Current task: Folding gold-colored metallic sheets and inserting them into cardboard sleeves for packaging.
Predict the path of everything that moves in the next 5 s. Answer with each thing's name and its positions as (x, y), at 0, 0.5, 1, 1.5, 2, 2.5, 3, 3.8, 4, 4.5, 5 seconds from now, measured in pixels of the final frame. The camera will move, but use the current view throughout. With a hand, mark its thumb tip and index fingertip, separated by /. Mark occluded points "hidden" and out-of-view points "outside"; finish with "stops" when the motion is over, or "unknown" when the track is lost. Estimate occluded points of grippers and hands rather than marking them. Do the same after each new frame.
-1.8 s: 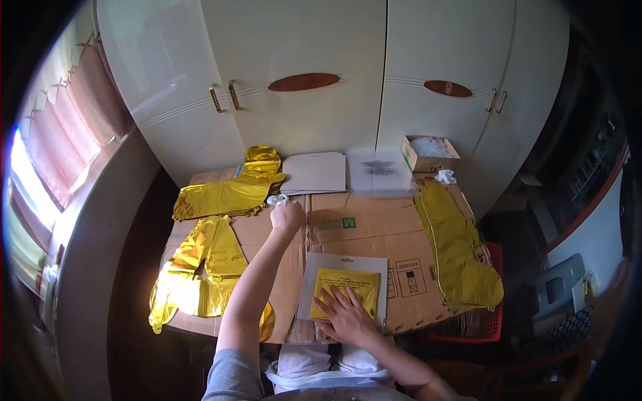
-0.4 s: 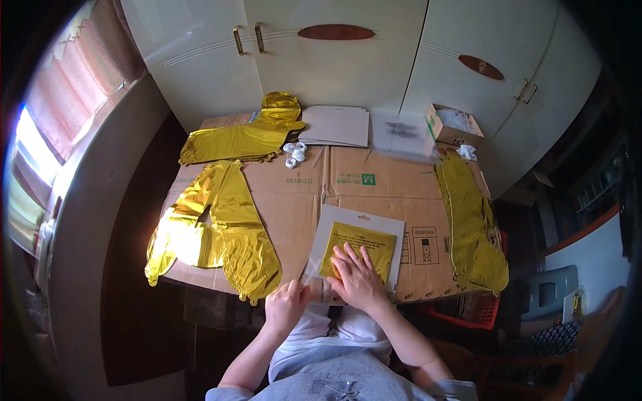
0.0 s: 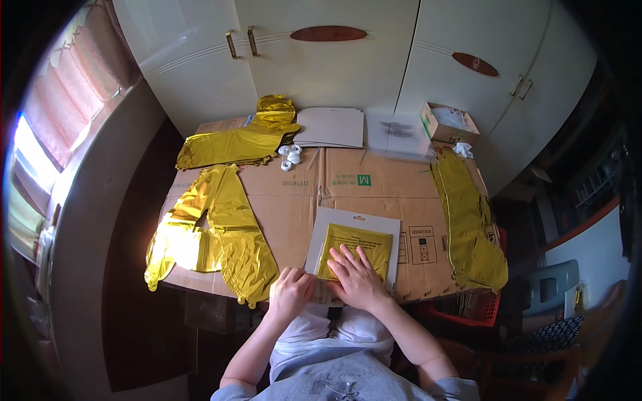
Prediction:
packaged gold sheet with cardboard backing: (354, 251) (360, 248) (361, 247) (362, 249) (364, 257) (362, 266) (361, 265) (363, 263) (363, 263) (361, 281) (365, 270)
left hand: (312, 282)/(311, 277) (317, 281)/(320, 273) (313, 283)/(320, 272) (311, 295)/(321, 276) (320, 306)/(326, 289) (323, 300)/(322, 299) (322, 291)/(318, 293) (338, 311)/(339, 289) (335, 312)/(334, 289) (322, 288)/(312, 265) (325, 282)/(321, 262)
right hand: (330, 283)/(332, 261) (331, 298)/(332, 292) (325, 295)/(327, 293) (431, 284)/(427, 291) (401, 318)/(416, 281) (389, 307)/(403, 294) (399, 291)/(404, 293) (398, 305)/(389, 290) (403, 306)/(398, 290) (390, 310)/(386, 310) (389, 310)/(387, 303)

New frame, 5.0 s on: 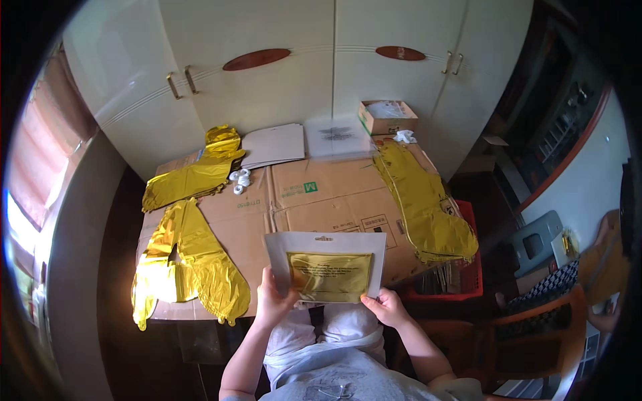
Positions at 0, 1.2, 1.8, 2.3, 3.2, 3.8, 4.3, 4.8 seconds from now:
packaged gold sheet with cardboard backing: (327, 269) (468, 291) hidden hidden hidden hidden hidden hidden
gold foil letter A balloon: (189, 257) (189, 257) (189, 257) (189, 257) (189, 257) (181, 262) (246, 258) (304, 258)
left hand: (292, 288)/(283, 270) (355, 335)/(361, 326) (345, 334)/(349, 327) (343, 336)/(345, 326) (201, 342)/(203, 342) (169, 346)/(169, 345) (220, 302)/(209, 274) (294, 260)/(291, 228)
right hand: (361, 301)/(359, 295) (480, 297)/(478, 296) (470, 256)/(470, 258) (405, 286)/(406, 288) (258, 341)/(245, 321) (250, 314)/(243, 308) (322, 290)/(324, 287) (385, 282)/(391, 275)

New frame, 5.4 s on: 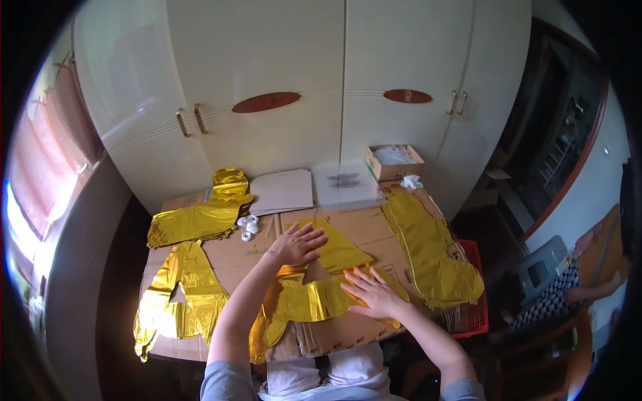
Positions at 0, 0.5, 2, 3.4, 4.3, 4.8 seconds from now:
gold foil letter A balloon: (323, 278) (325, 282) (268, 298) stops
gold foil balloon sheet with rounded end: (429, 253) (429, 253) (489, 199) (339, 294) (344, 292) (345, 289)
left hand: (318, 255)/(324, 234) (328, 282)/(332, 254) (424, 258)/(420, 231) (311, 265)/(303, 237) (329, 287)/(320, 258) (331, 285)/(322, 257)
right hand: (351, 307)/(344, 283) (420, 286)/(422, 265) (521, 211)/(514, 207) (356, 321)/(358, 303) (380, 352)/(365, 339) (391, 340)/(383, 333)

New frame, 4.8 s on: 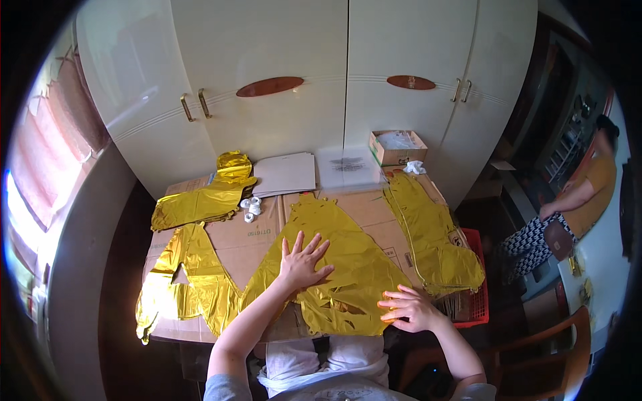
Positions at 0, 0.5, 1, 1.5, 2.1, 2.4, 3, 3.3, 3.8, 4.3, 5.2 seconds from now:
right hand: (391, 325)/(384, 317) (383, 297)/(379, 277) (381, 299)/(378, 276) (389, 340)/(375, 318) (347, 291)/(344, 263) (350, 289)/(347, 262) (339, 278)/(340, 249) (334, 244)/(336, 219) (345, 214)/(345, 193) (359, 190)/(359, 189) (325, 246)/(323, 228)

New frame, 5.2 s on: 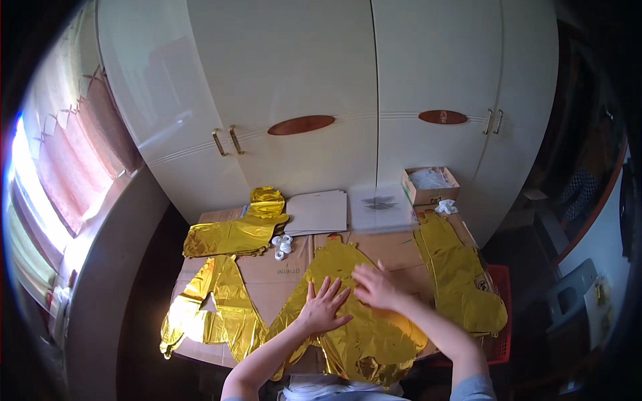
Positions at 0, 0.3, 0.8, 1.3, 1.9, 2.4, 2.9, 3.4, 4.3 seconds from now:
right hand: (358, 285)/(357, 267) (349, 298)/(347, 279) (272, 247)/(270, 237) (271, 243)/(275, 241) (266, 236)/(266, 231) (266, 240)/(264, 235) (271, 242)/(271, 239) (266, 242)/(269, 237) (267, 247)/(266, 241)

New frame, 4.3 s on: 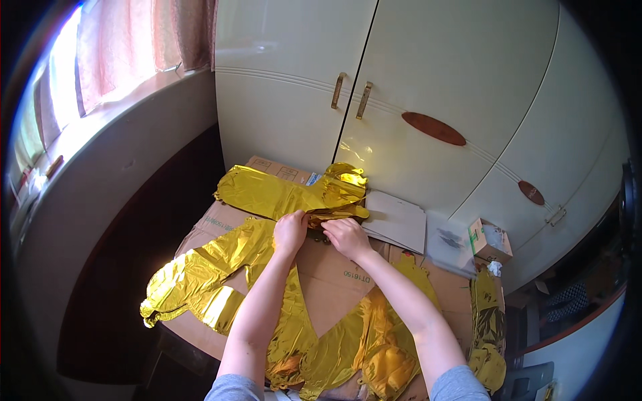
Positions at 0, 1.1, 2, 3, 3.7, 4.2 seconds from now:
long gold foil balloon sheet: (292, 195) (324, 165) (280, 273) (429, 343) (473, 335) (452, 361)
left hand: (307, 215)/(302, 220) (296, 152)/(296, 152) (268, 204)/(276, 191) (369, 331)/(378, 322) (444, 313)/(460, 302) (368, 376)/(375, 375)
right hand: (323, 235)/(325, 227) (315, 219)/(325, 198) (398, 324)/(400, 304) (422, 382)/(419, 383) (408, 357)/(457, 336) outside/(441, 394)

